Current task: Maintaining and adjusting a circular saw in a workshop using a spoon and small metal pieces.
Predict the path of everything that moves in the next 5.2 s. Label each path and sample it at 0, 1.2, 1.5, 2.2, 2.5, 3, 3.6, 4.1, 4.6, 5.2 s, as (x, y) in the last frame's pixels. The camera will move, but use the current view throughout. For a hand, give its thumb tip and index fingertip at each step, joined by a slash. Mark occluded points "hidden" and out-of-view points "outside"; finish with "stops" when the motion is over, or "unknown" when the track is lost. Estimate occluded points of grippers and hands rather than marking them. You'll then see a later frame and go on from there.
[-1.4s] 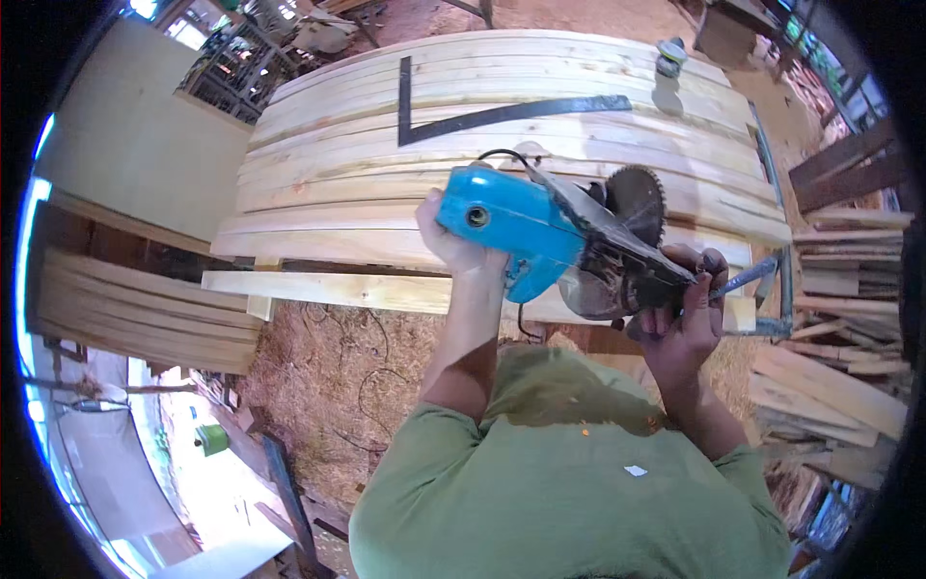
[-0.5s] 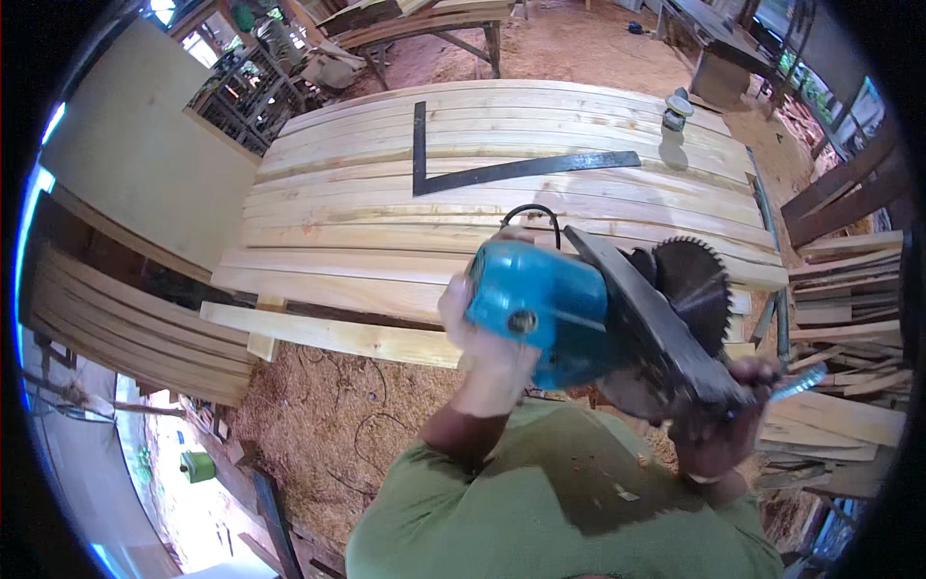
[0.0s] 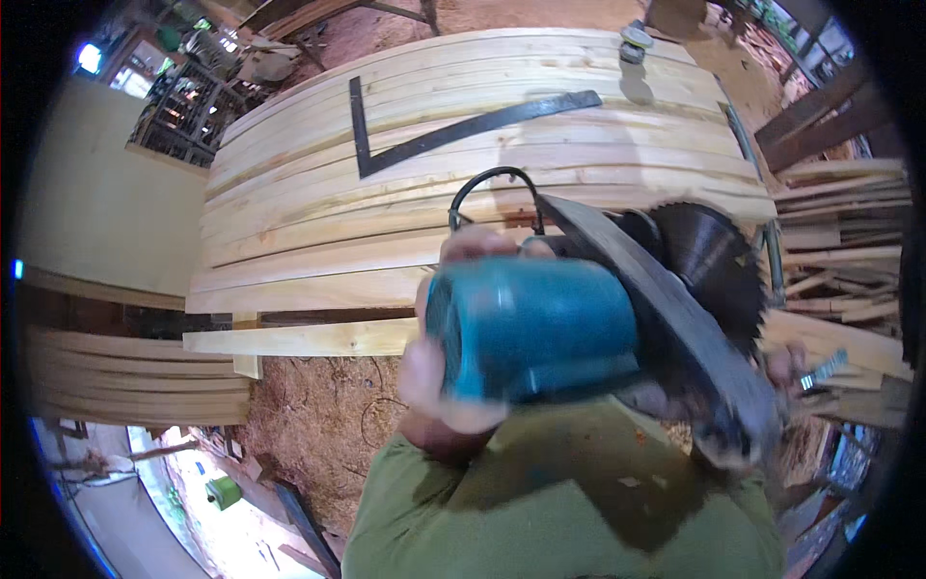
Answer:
blue circular saw: (600, 321) (574, 281) (560, 291) (540, 320) (559, 322) (567, 274) (556, 275) (557, 277) stops
metal spoon: (817, 375) (692, 266) (681, 257) (657, 415) (670, 372) (700, 201) (617, 210) (533, 223) (524, 214) (510, 210)
small carbon brush with spring: hidden hidden (640, 255) (651, 226) (656, 214) (662, 193) (701, 182) (517, 257) hidden hidden
left hand: (383, 361)/(464, 251) (460, 228)/(487, 218) (453, 254)/(459, 237) (438, 304)/(450, 288) (479, 306)/(473, 282) (482, 240)/(491, 228) (463, 253)/(480, 242) (484, 244)/(496, 238) (504, 240)/(509, 234) (503, 241)/(508, 233)
right hand: (798, 371)/(789, 338) (675, 260)/(661, 258) (649, 262)/(647, 254) (619, 379)/(632, 367) (640, 359)/(645, 348) (666, 202)/(663, 200) (698, 198)/(698, 192) (530, 260)/(530, 260) (529, 243)/(541, 240) (517, 240)/(531, 235)

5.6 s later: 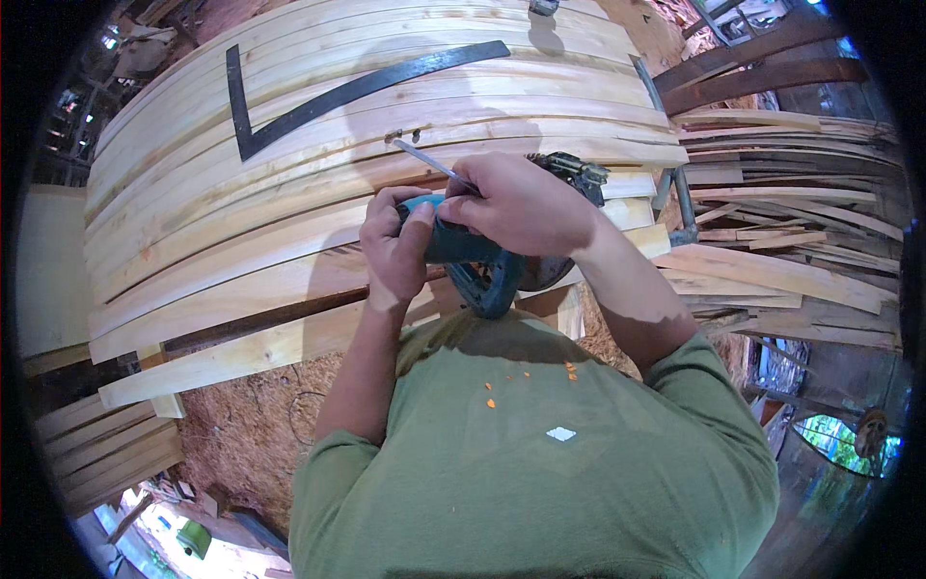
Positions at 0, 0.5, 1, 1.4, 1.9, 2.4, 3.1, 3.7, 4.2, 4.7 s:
blue circular saw: (498, 249) (493, 242) (493, 216) stops
metal spoon: (437, 165) (416, 153) (407, 168) (424, 157) (407, 182) (389, 232) (409, 205) (390, 228) (393, 221) (417, 199)
left hand: (423, 208)/(429, 205) (410, 212)/(415, 197) (383, 211)/(398, 204) (384, 216)/(401, 207) (381, 215)/(398, 203) (386, 215)/(394, 200) (384, 215)/(400, 198) (391, 220)/(395, 202) (386, 216)/(397, 203) (380, 216)/(399, 206)
right hand: (446, 208)/(461, 203) (421, 209)/(436, 207) (417, 214)/(426, 209) (429, 222)/(423, 219) (430, 217)/(429, 211) (423, 239)/(433, 219) (432, 225)/(436, 210) (426, 238)/(424, 218) (427, 231)/(424, 214) (435, 226)/(429, 211)

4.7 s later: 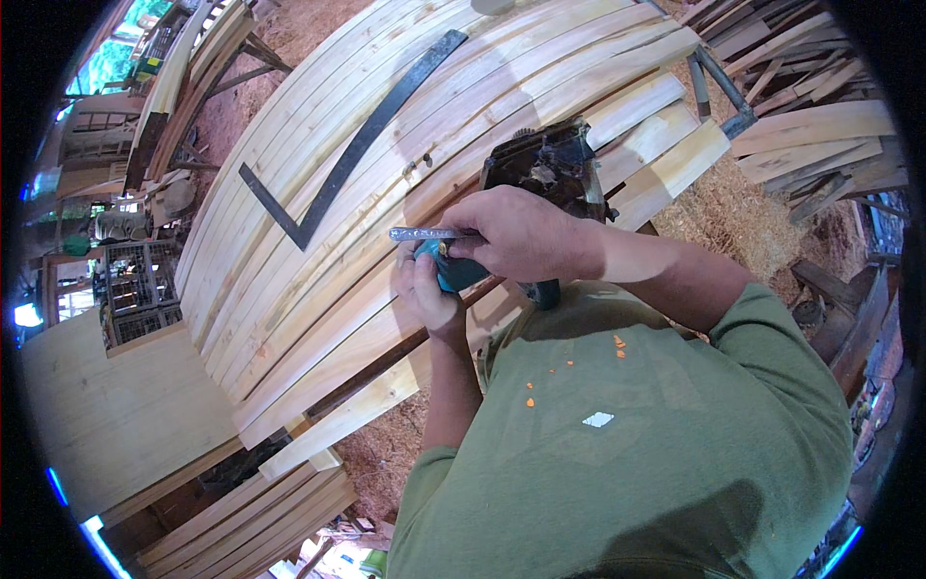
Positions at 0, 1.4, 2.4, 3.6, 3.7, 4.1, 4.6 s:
metal spoon: (433, 234) (414, 272) (411, 267) (419, 246) stops
right hand: (459, 250)/(450, 238) (463, 271)/(448, 246) (460, 267)/(444, 246) (456, 256)/(468, 251) (450, 254)/(458, 249) stops

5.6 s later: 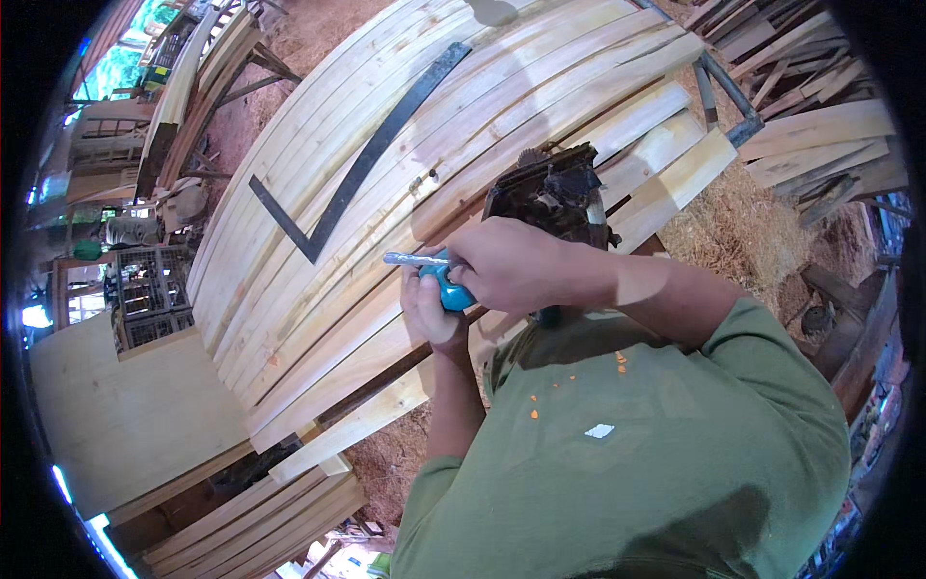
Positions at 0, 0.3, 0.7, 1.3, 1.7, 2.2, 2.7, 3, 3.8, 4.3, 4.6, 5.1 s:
metal spoon: (421, 261) (411, 248) (418, 251) (420, 252) (411, 279) hidden hidden hidden hidden hidden hidden hidden
left hand: (419, 275)/(432, 247) (424, 277)/(432, 251) (418, 277)/(434, 251) (418, 278)/(431, 252) (437, 280)/(434, 257) (425, 271)/(436, 250) (439, 271)/(447, 256) (439, 277)/(426, 256) (435, 277)/(443, 262) (431, 277)/(443, 261) (432, 277)/(445, 264) (429, 273)/(440, 255)
right hand: (462, 274)/(471, 269) (453, 262)/(460, 260) (455, 263)/(458, 253) (456, 267)/(460, 256) (473, 287)/(465, 272) (477, 263)/(485, 252) (467, 275)/(477, 259) (456, 278)/(469, 258) (463, 281)/(468, 259) (461, 277)/(466, 257) (461, 279)/(468, 259) (453, 253)/(454, 236)

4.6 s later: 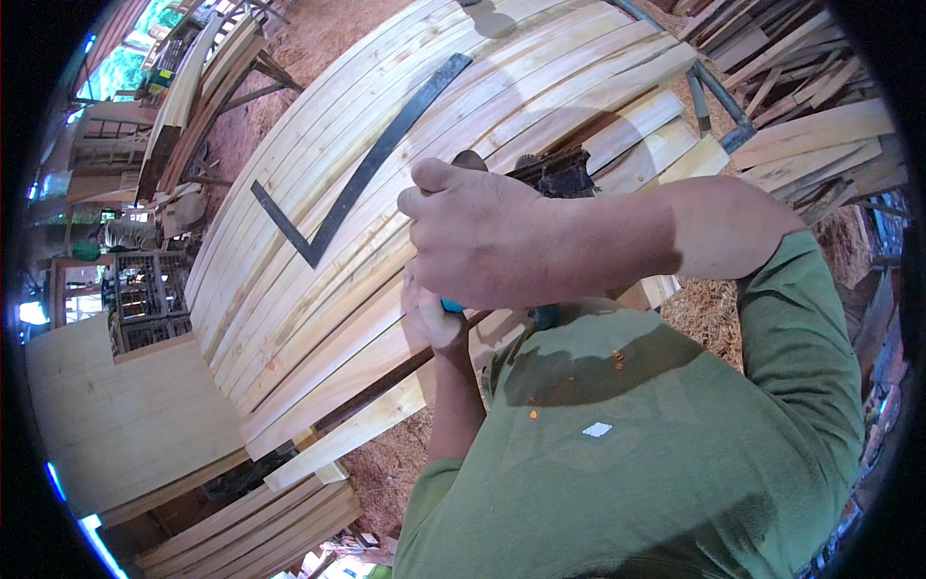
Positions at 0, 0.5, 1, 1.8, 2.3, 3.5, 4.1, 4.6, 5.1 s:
blue circular saw: (528, 220) (521, 229) (526, 227) (537, 247) (547, 249) (548, 248) (568, 256) (533, 252) (502, 247)
metal spoon: hidden hidden (420, 234) (472, 211) (500, 203) (501, 209) (587, 191) (474, 227) (418, 302)
left hand: (433, 280)/(445, 268) (430, 275)/(440, 259) (426, 278)/(438, 252) (476, 265)/(475, 244) (489, 261)/(483, 244) (473, 264)/(485, 249) (492, 229)/(530, 209) (393, 295)/(394, 287) (423, 316)/(411, 288)
right hand: (464, 277)/(471, 258) (456, 251)/(458, 235) (453, 268)/(458, 256) (498, 255)/(504, 241) (512, 257)/(512, 242) (516, 258)/(520, 246) (581, 247)/(583, 231) (514, 256)/(516, 244) (454, 311)/(459, 298)

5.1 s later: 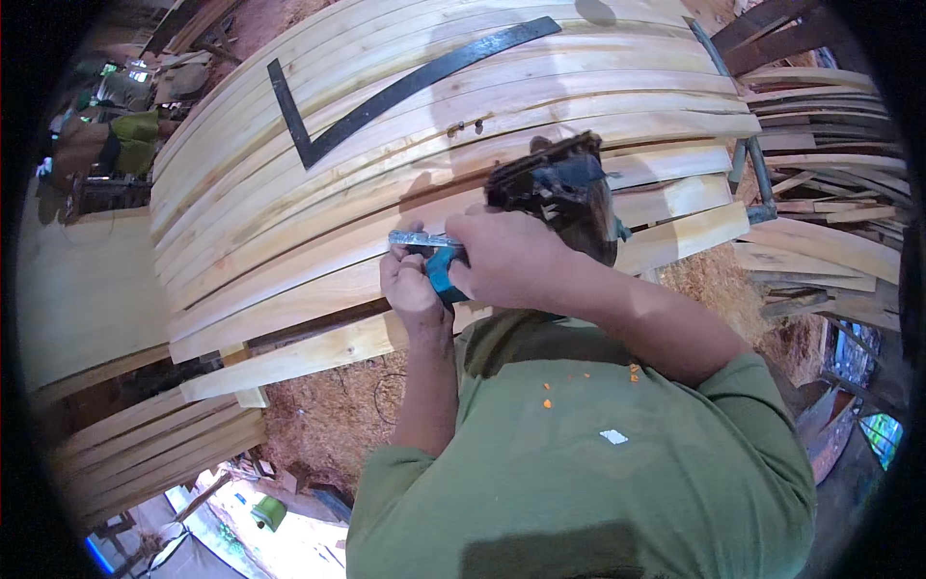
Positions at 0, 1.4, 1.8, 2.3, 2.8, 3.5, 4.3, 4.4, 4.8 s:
blue circular saw: (532, 217) (608, 218) (601, 210) (591, 207) (591, 207) (591, 208) stops
metal spoon: (427, 240) (514, 190) (490, 195) (479, 193) (477, 199) (486, 193) (490, 206) (494, 202) (510, 183)
left hand: (417, 256)/(413, 223) (481, 230)/(482, 209) (486, 242)/(491, 225) (472, 240)/(466, 227) (480, 237)/(471, 222) (489, 240)/(484, 226) (513, 246)/(497, 232) (523, 245)/(507, 235) (528, 236)/(506, 233)
right hand: (465, 264)/(472, 252) (545, 225)/(546, 216) (524, 227)/(525, 216) (517, 224)/(514, 220) (508, 225)/(507, 220) (518, 228)/(510, 217) (524, 234)/(522, 224) (527, 232)/(525, 222) (536, 218)/(528, 210)

